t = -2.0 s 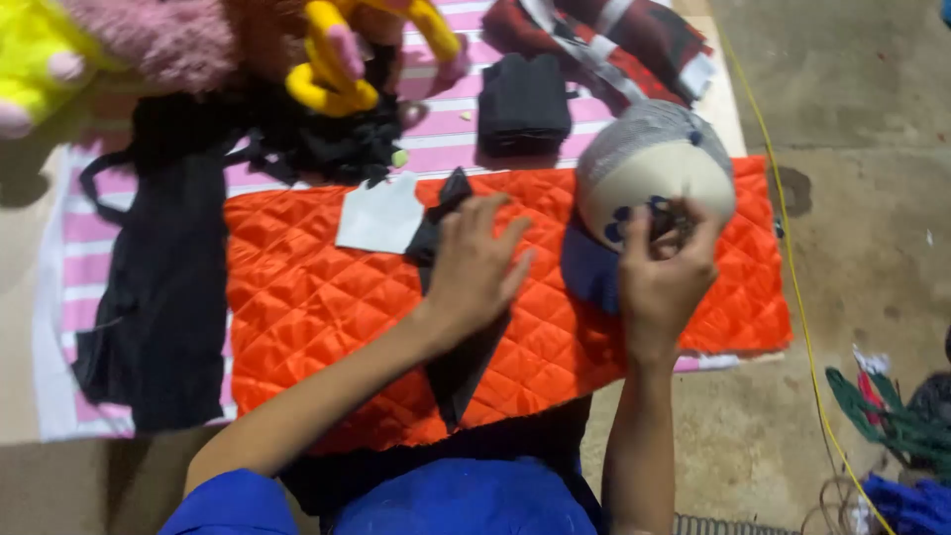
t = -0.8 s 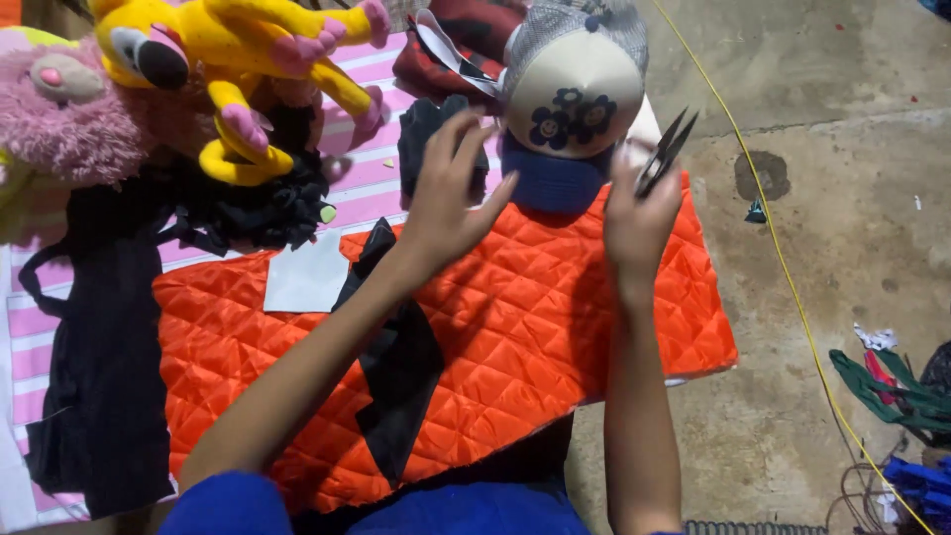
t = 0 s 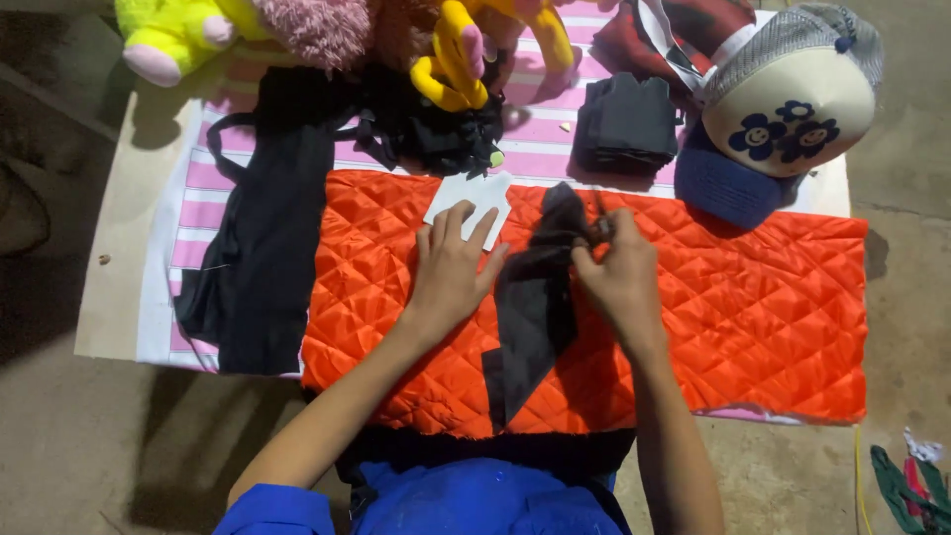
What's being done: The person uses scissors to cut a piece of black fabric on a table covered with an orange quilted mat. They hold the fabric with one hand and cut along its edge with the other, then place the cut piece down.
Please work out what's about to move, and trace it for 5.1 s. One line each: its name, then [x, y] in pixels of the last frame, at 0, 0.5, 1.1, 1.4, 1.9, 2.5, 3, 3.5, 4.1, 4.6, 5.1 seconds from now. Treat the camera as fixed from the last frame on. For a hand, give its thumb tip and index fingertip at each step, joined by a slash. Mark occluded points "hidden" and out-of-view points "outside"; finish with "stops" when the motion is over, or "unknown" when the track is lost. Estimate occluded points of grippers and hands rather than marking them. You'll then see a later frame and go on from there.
black fabric piece: [535, 305] [532, 319] [525, 329] [533, 296] [532, 285] [532, 293] [532, 293] [532, 285] [529, 289] stops
small black scissors: [602, 221] [583, 236] [600, 227] [607, 183] [585, 192] [606, 186] [620, 183] [604, 185] [618, 189] [627, 189] [618, 188]
left hand: [505, 249]/[493, 213] [527, 269]/[526, 242] [537, 268]/[533, 263] [542, 210]/[536, 210] [535, 216]/[542, 187] [537, 225]/[541, 161] [538, 221]/[539, 170] [539, 211]/[526, 146] [509, 182]/[502, 146] [537, 229]/[522, 166] [532, 212]/[534, 165]
right hand: [577, 246]/[596, 231] [533, 258]/[551, 251] [556, 253]/[574, 243] [572, 186]/[586, 183] [546, 193]/[550, 196] [557, 200]/[563, 189] [577, 183]/[584, 177] [559, 200]/[572, 181] [569, 193]/[577, 179] [583, 189]/[589, 179] [572, 195]/[579, 187]

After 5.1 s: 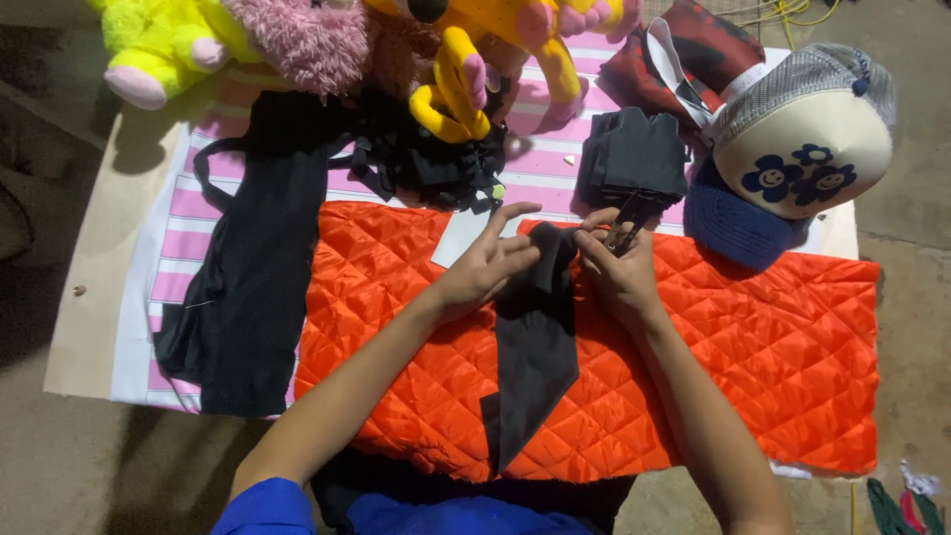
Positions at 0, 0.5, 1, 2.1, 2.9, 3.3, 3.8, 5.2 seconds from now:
small black scissors: [624, 227] [637, 228] [632, 226] [618, 223] [606, 230] [611, 232] [570, 252] [559, 266]
left hand: [535, 259]/[536, 208] [546, 292]/[545, 207] [533, 264]/[530, 213] [550, 284]/[547, 225] [547, 261]/[528, 211] [544, 263]/[558, 241] [536, 254]/[527, 221] [544, 274]/[543, 231]
right hand: [577, 235]/[584, 226] [596, 225]/[601, 217] [596, 230]/[597, 219] [580, 242]/[577, 227] [558, 253]/[566, 234] [573, 242]/[572, 231] [589, 250]/[565, 269] [573, 271]/[547, 264]

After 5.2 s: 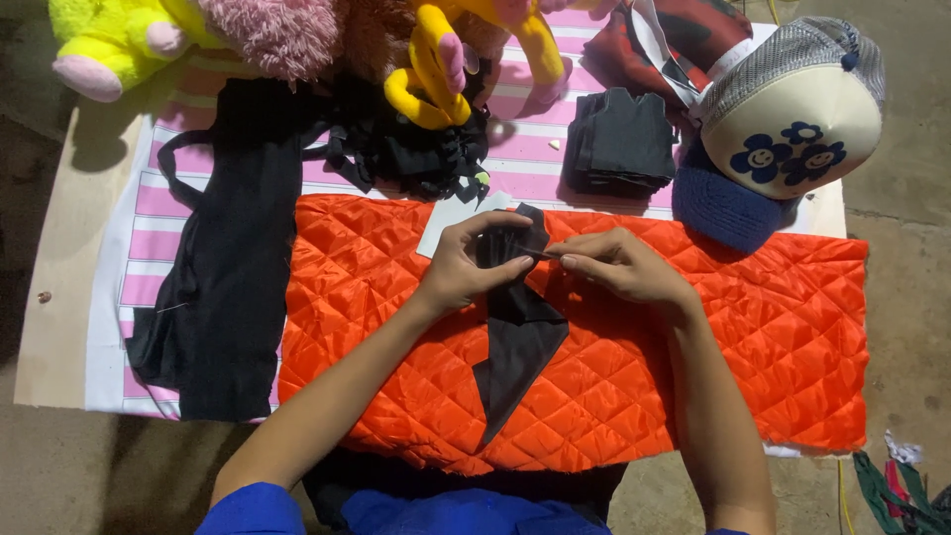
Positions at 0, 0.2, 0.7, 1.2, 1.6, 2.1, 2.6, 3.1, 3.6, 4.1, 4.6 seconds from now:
right hand: [561, 260]/[534, 254] [562, 261]/[534, 251] [562, 261]/[534, 253] [562, 260]/[535, 257] [562, 259]/[537, 251] [563, 259]/[538, 253] [560, 258]/[535, 251] [561, 258]/[536, 253] [562, 258]/[536, 250] [559, 259]/[539, 268] [561, 261]/[547, 275]

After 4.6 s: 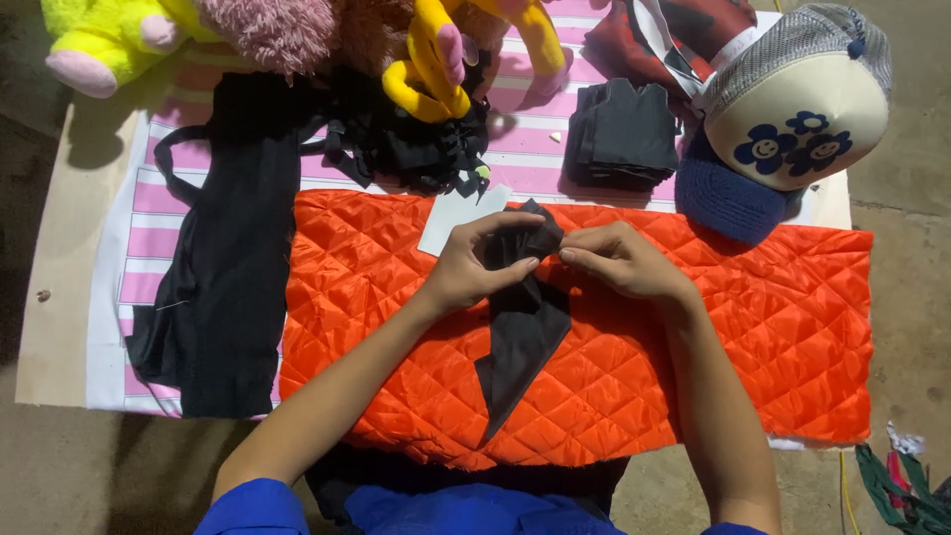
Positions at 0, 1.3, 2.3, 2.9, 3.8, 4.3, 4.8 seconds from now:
left hand: [537, 265]/[542, 215] [525, 241]/[517, 214] [536, 260]/[537, 210] [535, 262]/[535, 208] [536, 260]/[536, 207] [531, 249]/[532, 201] [523, 236]/[515, 205]
right hand: [563, 255]/[549, 269] [565, 247]/[536, 251] [564, 253]/[553, 277] [564, 251]/[547, 260] [562, 250]/[544, 259] [566, 247]/[545, 251] [576, 242]/[548, 236]

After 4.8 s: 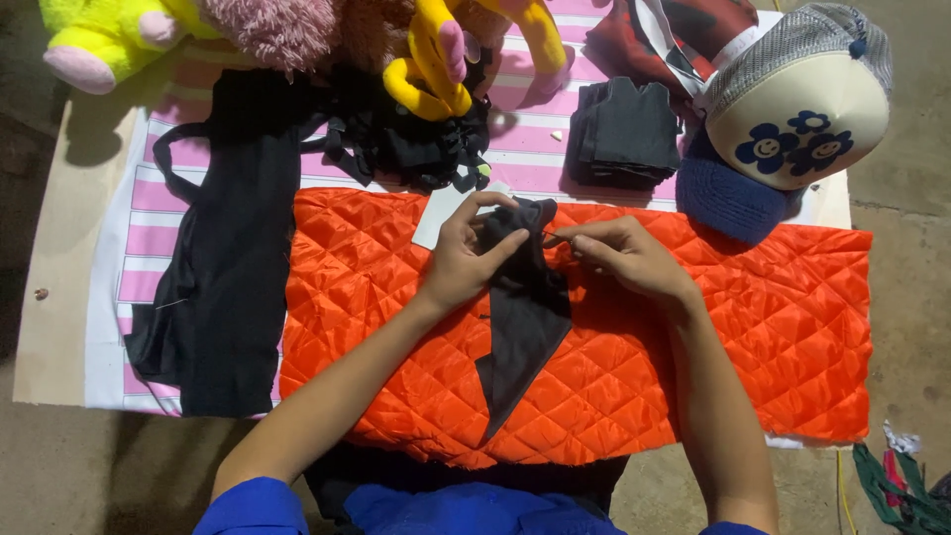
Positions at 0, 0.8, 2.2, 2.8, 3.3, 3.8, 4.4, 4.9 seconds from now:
left hand: [525, 235]/[517, 204] [534, 246]/[529, 209] [538, 253]/[531, 205] [540, 255]/[531, 205] [540, 255]/[531, 203] [545, 261]/[538, 208] [547, 265]/[542, 208] [550, 268]/[546, 211]
right hand: [577, 241]/[549, 235] [569, 239]/[535, 231] [564, 247]/[540, 231] stops

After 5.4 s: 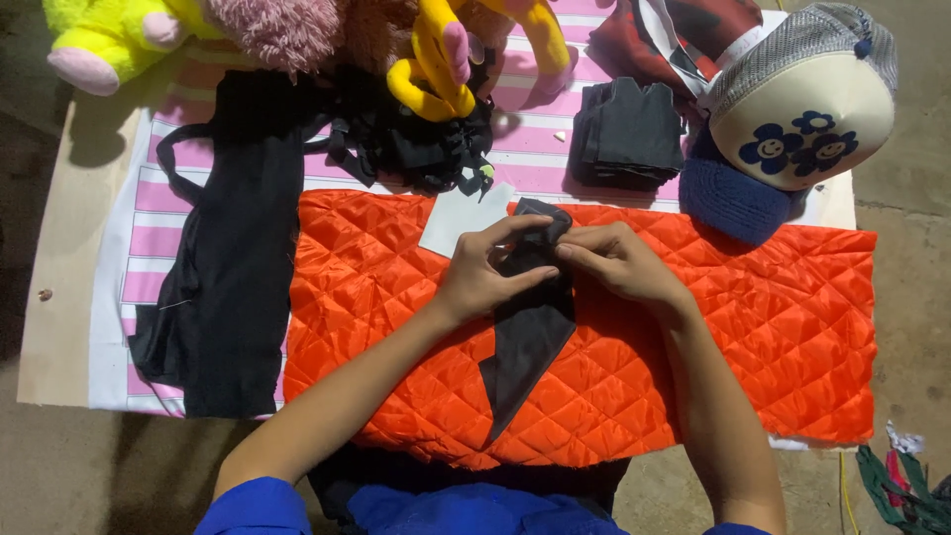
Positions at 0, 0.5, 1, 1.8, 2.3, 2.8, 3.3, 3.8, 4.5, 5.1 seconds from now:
small black scissors: [560, 245] [560, 246] [559, 246] [641, 217] [606, 226] [592, 228] [597, 228] [586, 228] [559, 241] [557, 242]
left hand: [555, 274]/[553, 218] [555, 275]/[554, 219] [557, 273]/[553, 212] [536, 246]/[540, 218] [526, 239]/[519, 226] [532, 235]/[525, 222] [535, 246]/[529, 216] [521, 228]/[534, 210] [542, 247]/[535, 207] [544, 252]/[539, 207]
right hand: [563, 254]/[542, 249] [561, 252]/[541, 255] [559, 250]/[542, 261] [581, 222]/[617, 231] [558, 237]/[586, 243] [554, 245]/[575, 239] [556, 245]/[577, 245] [557, 247]/[570, 242] [570, 231]/[544, 244] [560, 233]/[558, 269]

